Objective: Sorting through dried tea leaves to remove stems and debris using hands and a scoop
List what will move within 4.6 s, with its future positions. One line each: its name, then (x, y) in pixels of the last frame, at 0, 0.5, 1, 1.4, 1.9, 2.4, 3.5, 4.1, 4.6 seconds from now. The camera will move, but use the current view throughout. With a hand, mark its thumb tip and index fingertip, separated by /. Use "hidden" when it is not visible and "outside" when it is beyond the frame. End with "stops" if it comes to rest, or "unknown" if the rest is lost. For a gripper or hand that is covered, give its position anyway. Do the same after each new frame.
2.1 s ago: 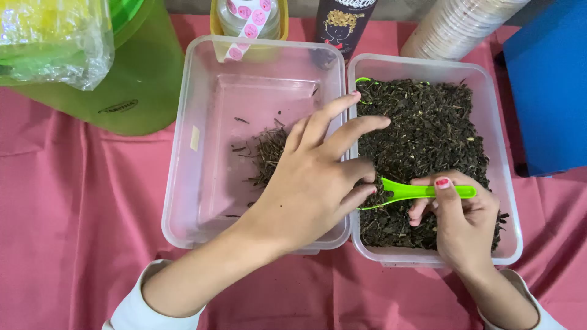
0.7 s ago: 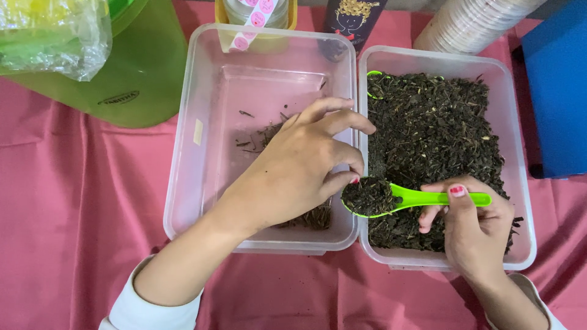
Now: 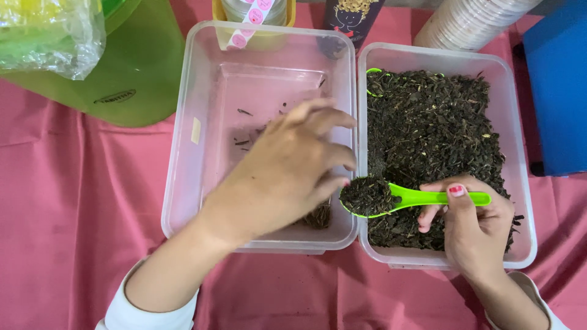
green plastic scoop: (411, 197) (449, 193) (478, 178) (473, 178) (463, 183) (453, 184) (450, 180) (458, 179) (449, 180)
left hand: (351, 185)/(347, 182) (410, 236)/(415, 214) (407, 219)/(407, 201) (404, 217)/(404, 202) (403, 218)/(405, 202) (404, 216)/(406, 203) (399, 217)/(403, 199) (385, 210)/(395, 195) (383, 210)/(398, 176)
right hand: (454, 185)/(425, 189) (495, 183)/(464, 185) (529, 164)/(497, 172) (522, 163)/(492, 172) (510, 164)/(479, 177) (496, 164)/(471, 176) (488, 173)/(467, 176) (502, 166)/(478, 174) (497, 155)/(469, 170)

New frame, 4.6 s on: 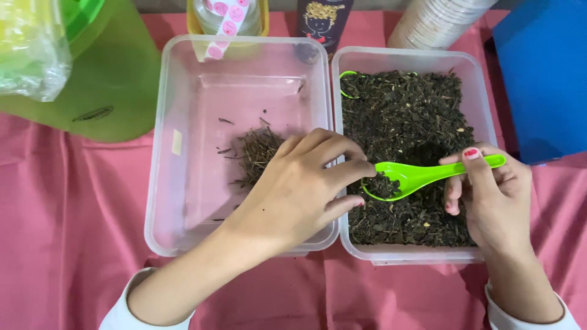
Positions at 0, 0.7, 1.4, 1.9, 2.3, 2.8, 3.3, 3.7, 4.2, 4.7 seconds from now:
green plastic scoop: (426, 174) (411, 166) (407, 169) (401, 180) (395, 191) stops
left hand: (359, 206)/(369, 173) (346, 178)/(345, 172) (309, 172)/(306, 177) (316, 171)/(329, 166) (330, 199)/(348, 198) (333, 198)/(343, 200) (337, 193)/(333, 203) (332, 199)/(338, 208) (335, 196)/(334, 204) (312, 191)/(317, 204)
right hand: (467, 147)/(443, 163) (452, 141)/(427, 154) (448, 144)/(425, 157) (438, 152)/(417, 168) (429, 161)/(408, 177) (426, 164)/(406, 181) stops

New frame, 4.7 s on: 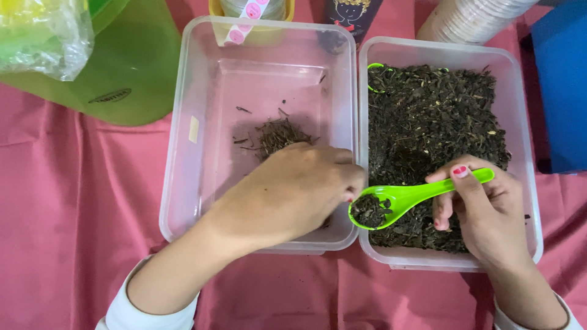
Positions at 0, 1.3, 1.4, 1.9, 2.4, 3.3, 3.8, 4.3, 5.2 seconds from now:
green plastic scoop: (415, 194) (442, 197) (425, 201) (424, 159) (460, 171) (470, 136) (423, 178) (477, 134) (424, 214)
left hand: (332, 190)/(338, 204) (350, 215)/(344, 200) (350, 220)/(351, 189) (359, 226)/(357, 170) (361, 226)/(360, 169) (357, 225)/(358, 173) (358, 225)/(359, 170) stops
right hand: (454, 166)/(430, 181) (461, 215)/(451, 212) (433, 215)/(427, 210) (433, 176)/(422, 158) (482, 184)/(465, 168) (484, 151)/(473, 139) (438, 194)/(424, 184) (488, 153)/(473, 142) (429, 235)/(426, 225)

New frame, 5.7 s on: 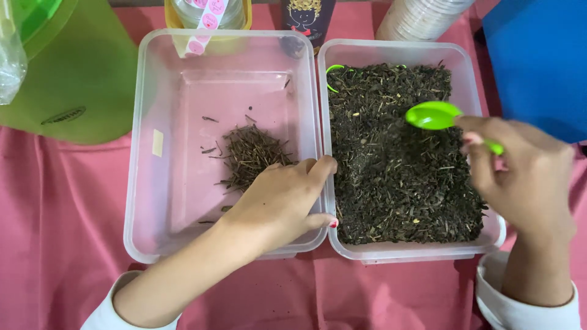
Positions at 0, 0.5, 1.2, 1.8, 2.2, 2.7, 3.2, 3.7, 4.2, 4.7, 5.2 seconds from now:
green plastic scoop: (454, 122) (474, 105) (443, 158) (439, 179) (411, 162) (405, 166) (413, 158) (437, 145) (486, 173) (427, 170) (421, 159)
right hand: (477, 130)/(459, 124) (496, 108)/(479, 102) (459, 175)/(447, 164) (440, 162)/(452, 178) (429, 136)/(411, 157) (420, 148)/(404, 162) (442, 131)/(414, 149) (461, 143)/(447, 145) (501, 147)/(506, 170) (433, 140)/(429, 159) (446, 140)/(418, 155)

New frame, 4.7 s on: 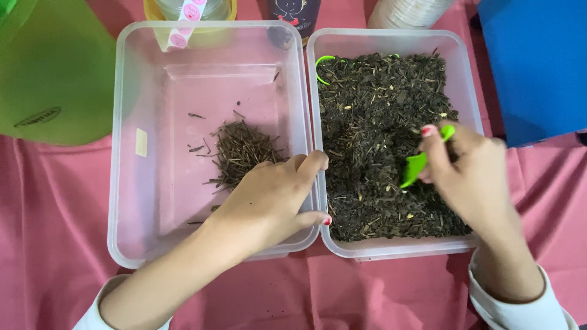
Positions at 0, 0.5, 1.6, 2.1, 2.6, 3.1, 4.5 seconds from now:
green plastic scoop: (422, 161) (416, 150) (432, 161) (430, 162) (431, 166) (429, 166) (501, 147)
left hand: (326, 224)/(319, 169) (327, 224)/(320, 169) (361, 219)/(359, 200) (360, 221)/(351, 209) stops
right hand: (427, 131)/(424, 150) (441, 130)/(412, 146) (483, 147)/(452, 157) (482, 147)/(452, 156) (481, 148)/(451, 161) (477, 152)/(449, 159) (516, 173)/(507, 167)

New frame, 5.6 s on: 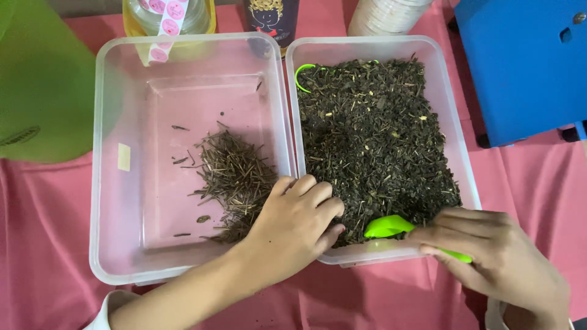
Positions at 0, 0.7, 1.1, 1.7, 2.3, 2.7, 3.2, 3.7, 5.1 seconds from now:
green plastic scoop: (412, 232) (436, 211) (393, 211) (438, 152) (445, 144) (430, 168) (404, 198) (404, 209) (410, 205)
left hand: (343, 228)/(331, 218) (342, 227)/(331, 218) (342, 226)/(333, 216) (344, 228)/(330, 217) (345, 227)/(331, 219) (345, 228)/(330, 220) (345, 226)/(335, 217) (346, 228)/(348, 208) (353, 220)/(353, 204)
right hand: (424, 253)/(407, 235) (461, 234)/(444, 232) (405, 229)/(393, 220) (457, 176)/(447, 161) (456, 176)/(450, 153) (445, 179)/(436, 175) (414, 200)/(410, 200) (417, 202)/(407, 207) (452, 191)/(421, 198)

